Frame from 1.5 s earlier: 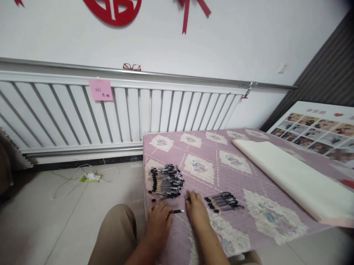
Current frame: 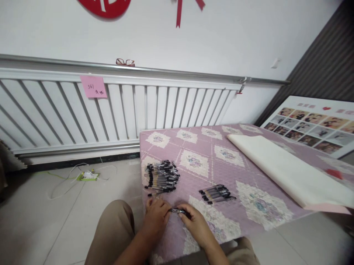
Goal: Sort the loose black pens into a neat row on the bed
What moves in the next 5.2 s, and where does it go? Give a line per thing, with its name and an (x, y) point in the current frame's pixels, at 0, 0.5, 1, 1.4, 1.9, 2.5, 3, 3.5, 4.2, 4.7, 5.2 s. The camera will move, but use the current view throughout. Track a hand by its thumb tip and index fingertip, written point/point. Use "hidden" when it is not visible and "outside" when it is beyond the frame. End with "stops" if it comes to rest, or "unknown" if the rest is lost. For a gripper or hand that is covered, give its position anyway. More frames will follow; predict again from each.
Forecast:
black gel pen: (169, 210) (168, 207) (167, 210) (168, 212) (176, 211) (228, 209) (222, 204) stops
clear pen cap with black clip: (181, 211) (182, 209) (182, 210) (181, 212) (187, 209) (244, 210) (235, 202) (233, 201) stops
left hand: (168, 211)/(173, 209) (166, 209)/(172, 208) (166, 210)/(171, 211) (167, 212)/(170, 213) (171, 217)/(173, 210) (168, 213)/(170, 208) (169, 212)/(170, 208) (168, 210)/(171, 207) (165, 208)/(167, 196) (166, 208)/(168, 198) (165, 208)/(169, 199)
right hand: (181, 213)/(177, 208) (183, 210)/(180, 204) (182, 211)/(178, 208) (181, 209)/(180, 215) (186, 208)/(184, 206) (244, 205)/(240, 202) (236, 199)/(231, 199) (236, 196)/(236, 196) (181, 194)/(177, 192) (177, 193)/(173, 187) (180, 196)/(176, 192)

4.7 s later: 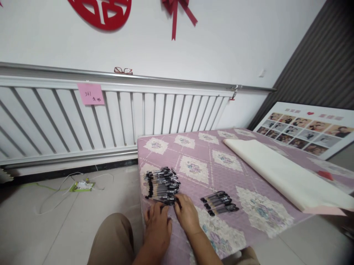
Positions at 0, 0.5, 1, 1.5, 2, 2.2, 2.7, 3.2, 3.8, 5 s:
black gel pen: (160, 207) (164, 207) (166, 212) (164, 212) (166, 213) (167, 216) (169, 219) (169, 219) (168, 219) (171, 221)
clear pen cap with black clip: (172, 202) (175, 204) (179, 199) (174, 195) (181, 196) (187, 200) (197, 213) (185, 216) (186, 205) (186, 205)
left hand: (167, 220)/(169, 208) (167, 220)/(170, 209) (168, 220)/(172, 212) (168, 219)/(171, 213) (167, 220)/(171, 214) (168, 220)/(171, 215) (168, 220)/(172, 221) (168, 221)/(172, 221) (168, 221)/(171, 220) (169, 223)/(173, 223)
right hand: (179, 203)/(174, 196) (182, 206)/(177, 201) (176, 197)/(176, 196) (173, 196)/(173, 192) (177, 194)/(177, 194) (183, 198)/(183, 197) (194, 210)/(193, 208) (194, 210)/(193, 210) (188, 213)/(187, 212) (186, 223)/(185, 220)

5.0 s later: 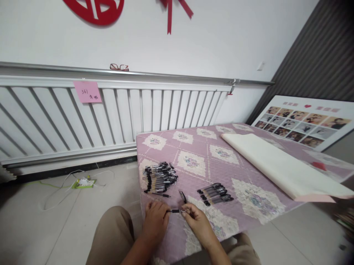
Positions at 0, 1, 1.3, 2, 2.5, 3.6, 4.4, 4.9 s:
right hand: (183, 212)/(181, 209) (182, 213)/(181, 213) (182, 213)/(181, 213) (181, 213)/(180, 215) (179, 212)/(178, 209) (179, 213)/(178, 212) (183, 198)/(184, 192) (185, 200)/(184, 196)

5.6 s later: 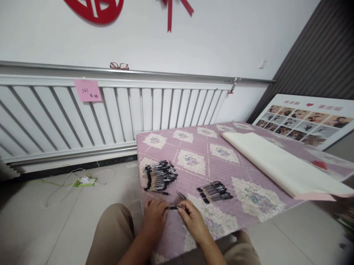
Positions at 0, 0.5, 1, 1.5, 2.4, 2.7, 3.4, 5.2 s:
black gel pen: (166, 208) (167, 207) (165, 206) (165, 206) (168, 210) (168, 209) (170, 209) (223, 206)
clear pen cap with black clip: (182, 196) (182, 196) (182, 195) (189, 200) (180, 209) (181, 208) (182, 206) (233, 204)
right hand: (180, 207)/(178, 209) (182, 204)/(180, 205) (183, 197)/(180, 193) (187, 200)/(186, 195) (180, 210)/(177, 206) (181, 208)/(179, 205) (182, 206)/(180, 203) (237, 200)/(235, 198)

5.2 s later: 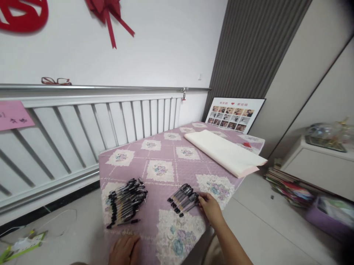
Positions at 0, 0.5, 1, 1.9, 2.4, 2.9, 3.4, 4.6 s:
black gel pen: (123, 224) (123, 224) (123, 224) (124, 220) (123, 223) (123, 228) (122, 234) (125, 233)
clear pen cap with black clip: hidden hidden hidden (141, 207) (139, 207) (142, 208) (148, 221) (146, 227)
right hand: (199, 196)/(198, 195) (199, 195)/(197, 193) (203, 193)/(202, 192) (140, 208)/(136, 209) (139, 207)/(134, 207) (139, 208)/(139, 209) (145, 222)/(142, 221) (142, 230)/(139, 230)

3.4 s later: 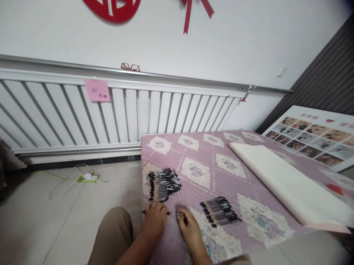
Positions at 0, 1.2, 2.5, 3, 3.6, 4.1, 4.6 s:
black gel pen: (157, 213) (161, 214) (164, 213) stops

